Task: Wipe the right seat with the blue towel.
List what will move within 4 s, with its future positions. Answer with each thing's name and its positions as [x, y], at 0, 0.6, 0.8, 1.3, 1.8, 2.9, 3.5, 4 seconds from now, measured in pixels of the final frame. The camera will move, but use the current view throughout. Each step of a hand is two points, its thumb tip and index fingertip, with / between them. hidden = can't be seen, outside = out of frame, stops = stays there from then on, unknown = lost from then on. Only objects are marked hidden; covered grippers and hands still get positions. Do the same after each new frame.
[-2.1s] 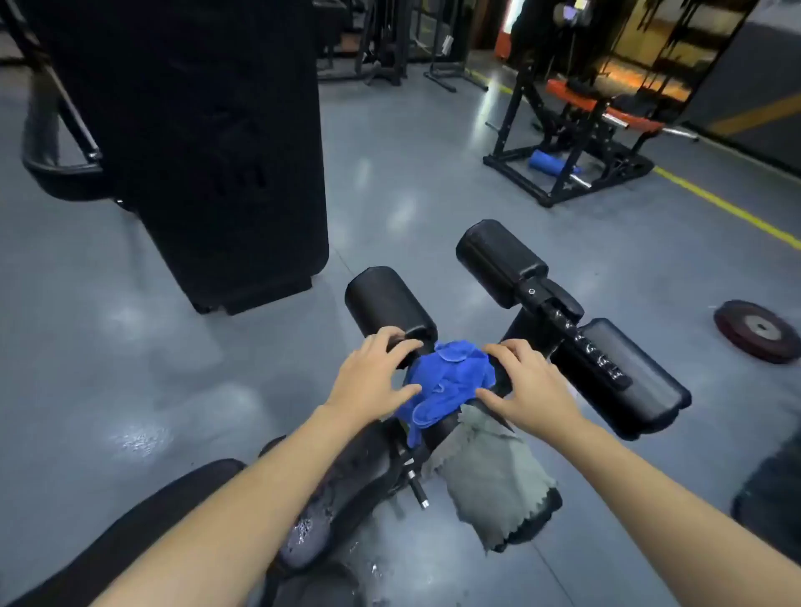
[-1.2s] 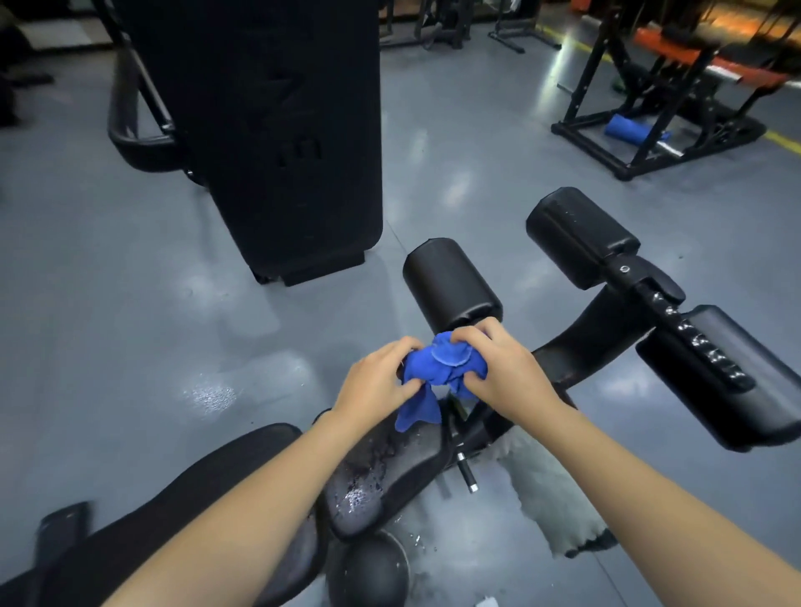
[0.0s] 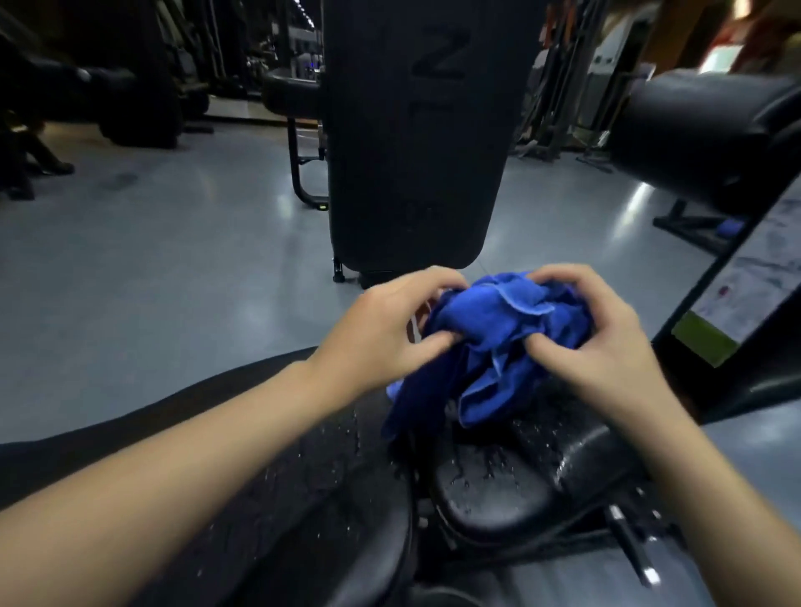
blue towel: [491, 338] [533, 531] [498, 488] [459, 480] [437, 445] [495, 481] [505, 421] [470, 474]
left hand: [451, 333]/[460, 292] [512, 457]/[509, 415] [475, 467]/[474, 433] [378, 503]/[391, 473] [377, 528]/[375, 489] [387, 516]/[386, 480] stops
right hand: [535, 343]/[525, 292] [601, 435]/[571, 363] [543, 457]/[518, 398] [423, 493]/[471, 417] [410, 422]/[435, 373] [501, 489]/[511, 431] [504, 382]/[525, 357] [457, 458]/[481, 416]

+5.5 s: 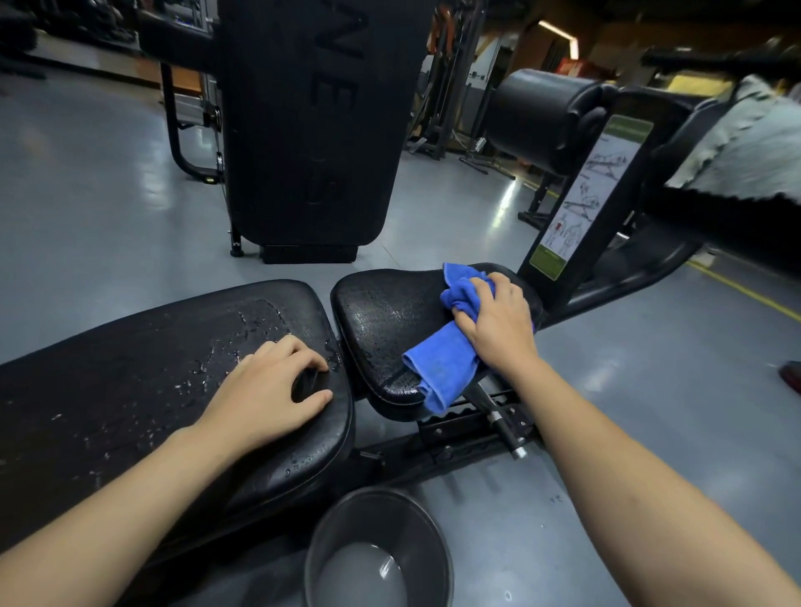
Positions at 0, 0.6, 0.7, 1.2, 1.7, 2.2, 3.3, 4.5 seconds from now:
blue towel: [456, 335] [460, 329] [466, 322] [463, 327] [470, 310] [413, 322] [470, 319] [373, 383]
left hand: [333, 393]/[327, 371] [330, 396]/[329, 369] [328, 396]/[328, 369] [329, 395]/[328, 372] [325, 397]/[329, 369] [322, 398]/[329, 369] stops
right hand: [461, 310]/[473, 290] [466, 300]/[481, 287] [469, 292]/[486, 275] [466, 319]/[458, 296] [465, 272]/[483, 260] [378, 292]/[381, 269] [481, 318]/[489, 294] [384, 423]/[374, 360]

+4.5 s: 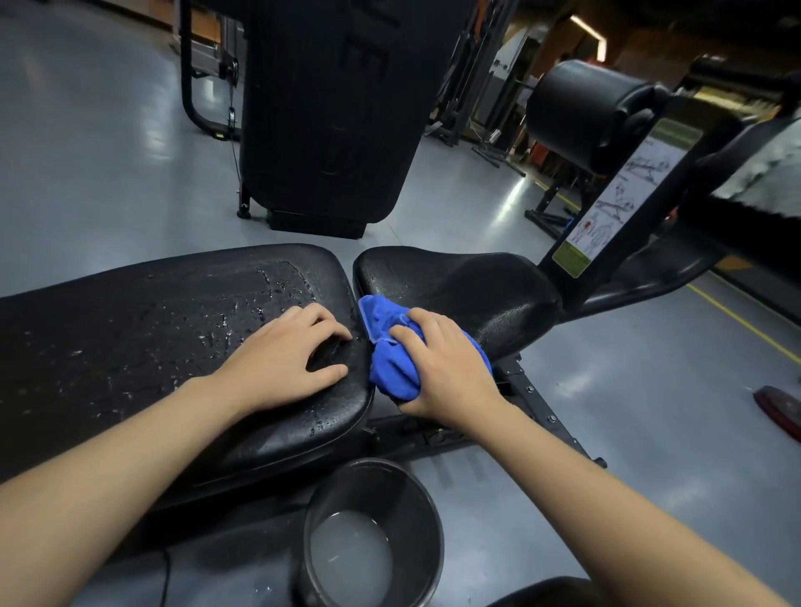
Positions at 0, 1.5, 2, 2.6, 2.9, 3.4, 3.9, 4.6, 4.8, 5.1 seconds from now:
blue towel: [396, 357] [460, 353] [448, 357] [518, 326] [536, 318] [533, 308] [457, 281] [406, 323] [413, 362] [411, 365]
right hand: [402, 396]/[399, 334] [456, 403]/[448, 327] [450, 399]/[444, 332] [504, 343]/[511, 286] [515, 313]/[532, 278] [502, 277]/[533, 258] [403, 246]/[425, 250] [355, 303]/[360, 285] [392, 362]/[383, 326] [384, 341]/[380, 305]

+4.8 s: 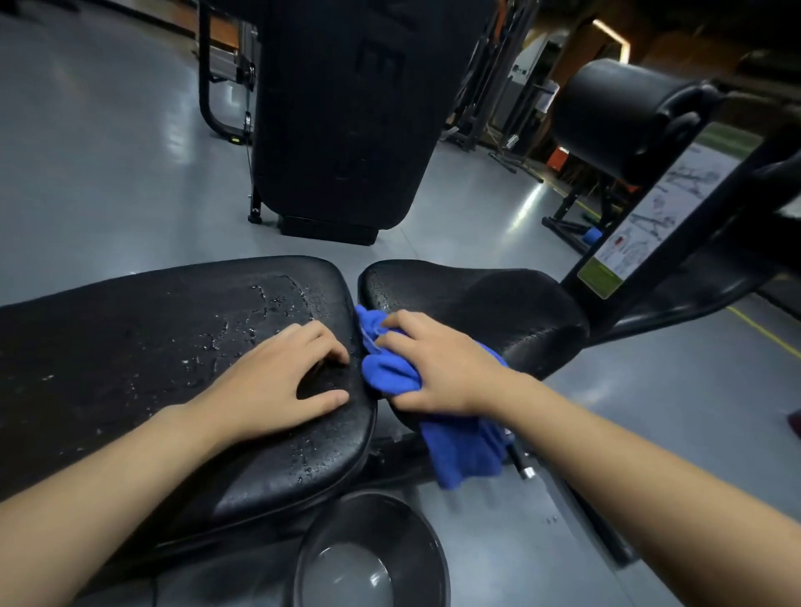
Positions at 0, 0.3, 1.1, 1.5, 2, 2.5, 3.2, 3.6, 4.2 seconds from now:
blue towel: [419, 394] [418, 396] [473, 313] [503, 307] [518, 329] [453, 341] [431, 361] [487, 348] [444, 373]
right hand: [396, 395]/[388, 352] [388, 369]/[385, 327] [466, 273]/[480, 262] [498, 265]/[526, 259] [523, 304]/[549, 298] [453, 319]/[468, 293] [431, 356]/[431, 314] [457, 312]/[470, 284] [423, 357]/[435, 311]

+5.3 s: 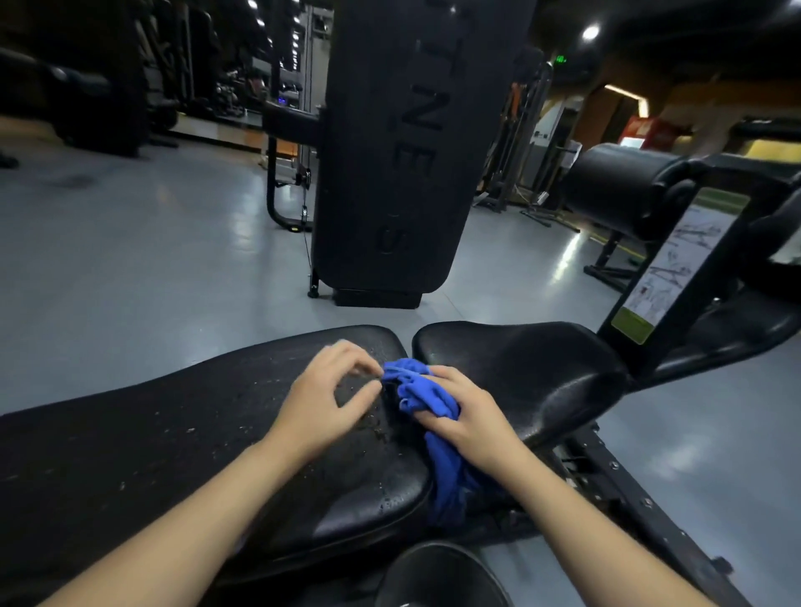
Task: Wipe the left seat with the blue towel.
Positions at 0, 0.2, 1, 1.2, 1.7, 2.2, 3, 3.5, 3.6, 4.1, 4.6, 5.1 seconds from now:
blue towel: [432, 413] [373, 439] [403, 443] [394, 425] [378, 413] [349, 455] [342, 379] [388, 467] [390, 476] [396, 456] [374, 376] [328, 354]
left hand: [375, 385]/[379, 378] [349, 381]/[352, 370] [424, 436]/[385, 380] [402, 400]/[371, 354] [382, 393]/[379, 371] [364, 425]/[319, 378] [387, 354]/[377, 331] [412, 505]/[418, 414] [410, 527]/[422, 433] [448, 472]/[428, 393] [415, 357]/[403, 334] [365, 329]/[346, 322]
right hand: [412, 412]/[407, 388] [340, 449]/[343, 409] [413, 382]/[422, 353] [415, 373]/[424, 342] [431, 366]/[433, 342] [428, 372]/[433, 341] [427, 371]/[432, 341] [429, 373]/[434, 342] [429, 373]/[434, 342] [443, 362]/[437, 344] [450, 362]/[443, 339] [443, 365]/[441, 340]

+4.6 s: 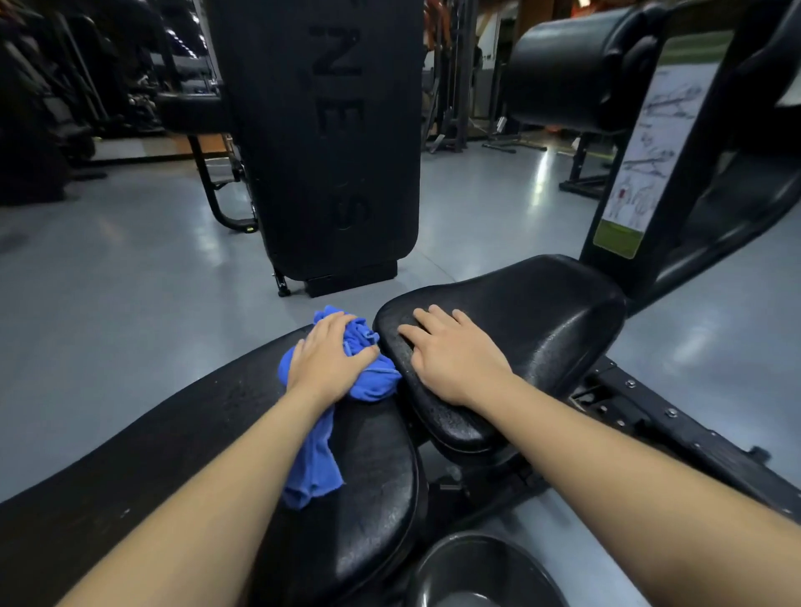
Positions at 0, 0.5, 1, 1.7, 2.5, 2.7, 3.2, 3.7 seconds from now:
blue towel: [335, 382] [279, 370] [230, 464] [324, 514] outside outside [161, 516] [162, 437]
left hand: [375, 347]/[358, 323] [313, 329]/[293, 326] [253, 428]/[246, 392] [430, 583]/[363, 485] outside/[217, 573] outside/[202, 570] [197, 490]/[198, 425] [197, 384]/[181, 370]
right hand: [415, 343]/[403, 317] [406, 350]/[401, 318] [402, 358]/[386, 343] [374, 386]/[338, 389] [327, 422]/[331, 395] [316, 446]/[326, 387] [299, 455]/[315, 382] [293, 454]/[308, 382]

